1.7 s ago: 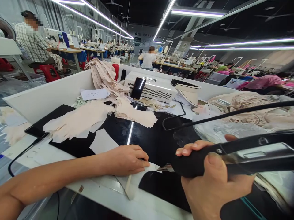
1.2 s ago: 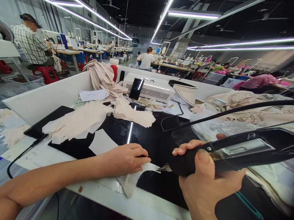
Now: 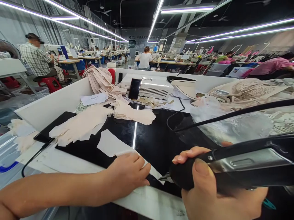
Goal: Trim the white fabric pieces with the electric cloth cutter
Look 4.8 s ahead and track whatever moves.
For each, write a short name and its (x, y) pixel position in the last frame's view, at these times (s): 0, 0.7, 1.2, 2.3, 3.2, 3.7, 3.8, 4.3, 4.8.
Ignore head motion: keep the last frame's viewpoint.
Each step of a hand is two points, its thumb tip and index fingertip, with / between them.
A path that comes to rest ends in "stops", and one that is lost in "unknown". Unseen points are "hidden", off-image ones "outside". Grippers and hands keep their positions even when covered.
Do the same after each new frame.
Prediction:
black electric cloth cutter: (237, 165) (232, 151) (212, 140) (202, 138) (202, 131) (195, 127) (200, 128) (232, 152) (230, 162)
white fabric piece: (124, 150) (126, 151) (126, 150) (127, 146) (128, 148) (127, 146) (136, 160) (142, 161) (142, 169)
left hand: (144, 179)/(142, 170) (150, 203)/(150, 170) (149, 202)/(150, 172) (141, 195)/(146, 172) (146, 201)/(147, 175) (137, 177)/(145, 164) (127, 160)/(138, 158) (136, 174)/(131, 168) (138, 167)/(140, 172)
right hand: (188, 147)/(223, 147) (190, 137)/(219, 135) (176, 132)/(190, 134) (166, 129)/(189, 130) (170, 125)/(189, 124) (166, 123)/(180, 128) (167, 123)/(181, 128) (192, 140)/(214, 134) (191, 150)/(206, 139)

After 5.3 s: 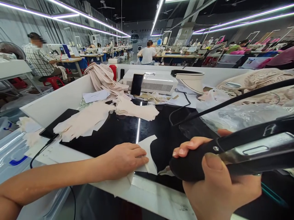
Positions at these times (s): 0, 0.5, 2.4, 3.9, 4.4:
black electric cloth cutter: (237, 153) (237, 153) hidden (221, 138) (220, 137)
white fabric piece: (145, 164) (144, 152) (148, 160) (146, 178) (142, 179)
left hand: (137, 159)/(144, 161) (157, 179)/(156, 178) (150, 172)/(156, 173) (149, 197)/(152, 176) (141, 179)/(150, 169)

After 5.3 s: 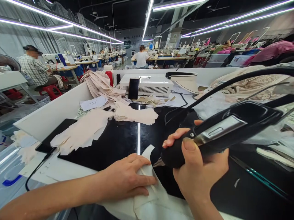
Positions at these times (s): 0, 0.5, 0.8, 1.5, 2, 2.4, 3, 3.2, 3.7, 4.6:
black electric cloth cutter: (215, 133) (210, 135) (213, 135) (184, 136) (213, 139) (224, 142) (224, 142) (222, 137) (216, 131) (202, 124)
white fabric piece: (149, 194) (148, 194) (148, 189) (141, 188) (150, 189) (154, 191) (154, 189) (154, 189) (156, 189) (157, 188)
left hand: (151, 194)/(155, 181) (149, 184)/(154, 173) (140, 155)/(153, 161) (125, 150)/(146, 163) (132, 155)/(147, 162) (132, 157)/(149, 166) (132, 160)/(149, 172) (133, 160)/(150, 171) (135, 162)/(151, 171) (134, 161)/(152, 171)
right hand: (181, 131)/(193, 125) (176, 131)/(192, 124) (176, 133)/(192, 126) (162, 137)/(178, 136) (178, 135)/(193, 129) (179, 134)/(193, 128) (177, 133)/(195, 127) (178, 130)/(198, 122) (173, 125)/(192, 120) (167, 119)/(180, 120)

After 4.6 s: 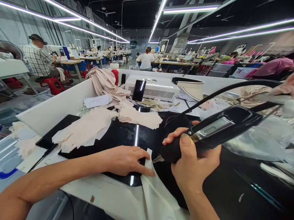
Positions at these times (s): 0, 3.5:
black electric cloth cutter: (207, 133) (233, 127)
white fabric piece: (155, 193) (138, 117)
left hand: (134, 164)/(152, 176) (128, 109)/(134, 108)
right hand: (178, 127)/(189, 128) (147, 125)/(140, 118)

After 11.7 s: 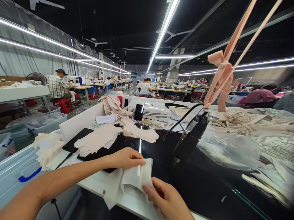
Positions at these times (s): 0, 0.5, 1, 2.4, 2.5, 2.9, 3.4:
black electric cloth cutter: (192, 136) (192, 136) (189, 131) (167, 125) stops
white fabric piece: (132, 179) (157, 189) (155, 194) (158, 204) (158, 206) (158, 209) (158, 209)
left hand: (146, 165)/(140, 170) (158, 189)/(154, 186) (158, 190)/(155, 196) (163, 197)/(163, 191) (163, 197)/(163, 191) (161, 199)/(163, 191) (164, 198)/(161, 190)
right hand: (141, 184)/(149, 197) (171, 189)/(170, 191) (186, 141)/(196, 137) (174, 137)/(185, 140) stops

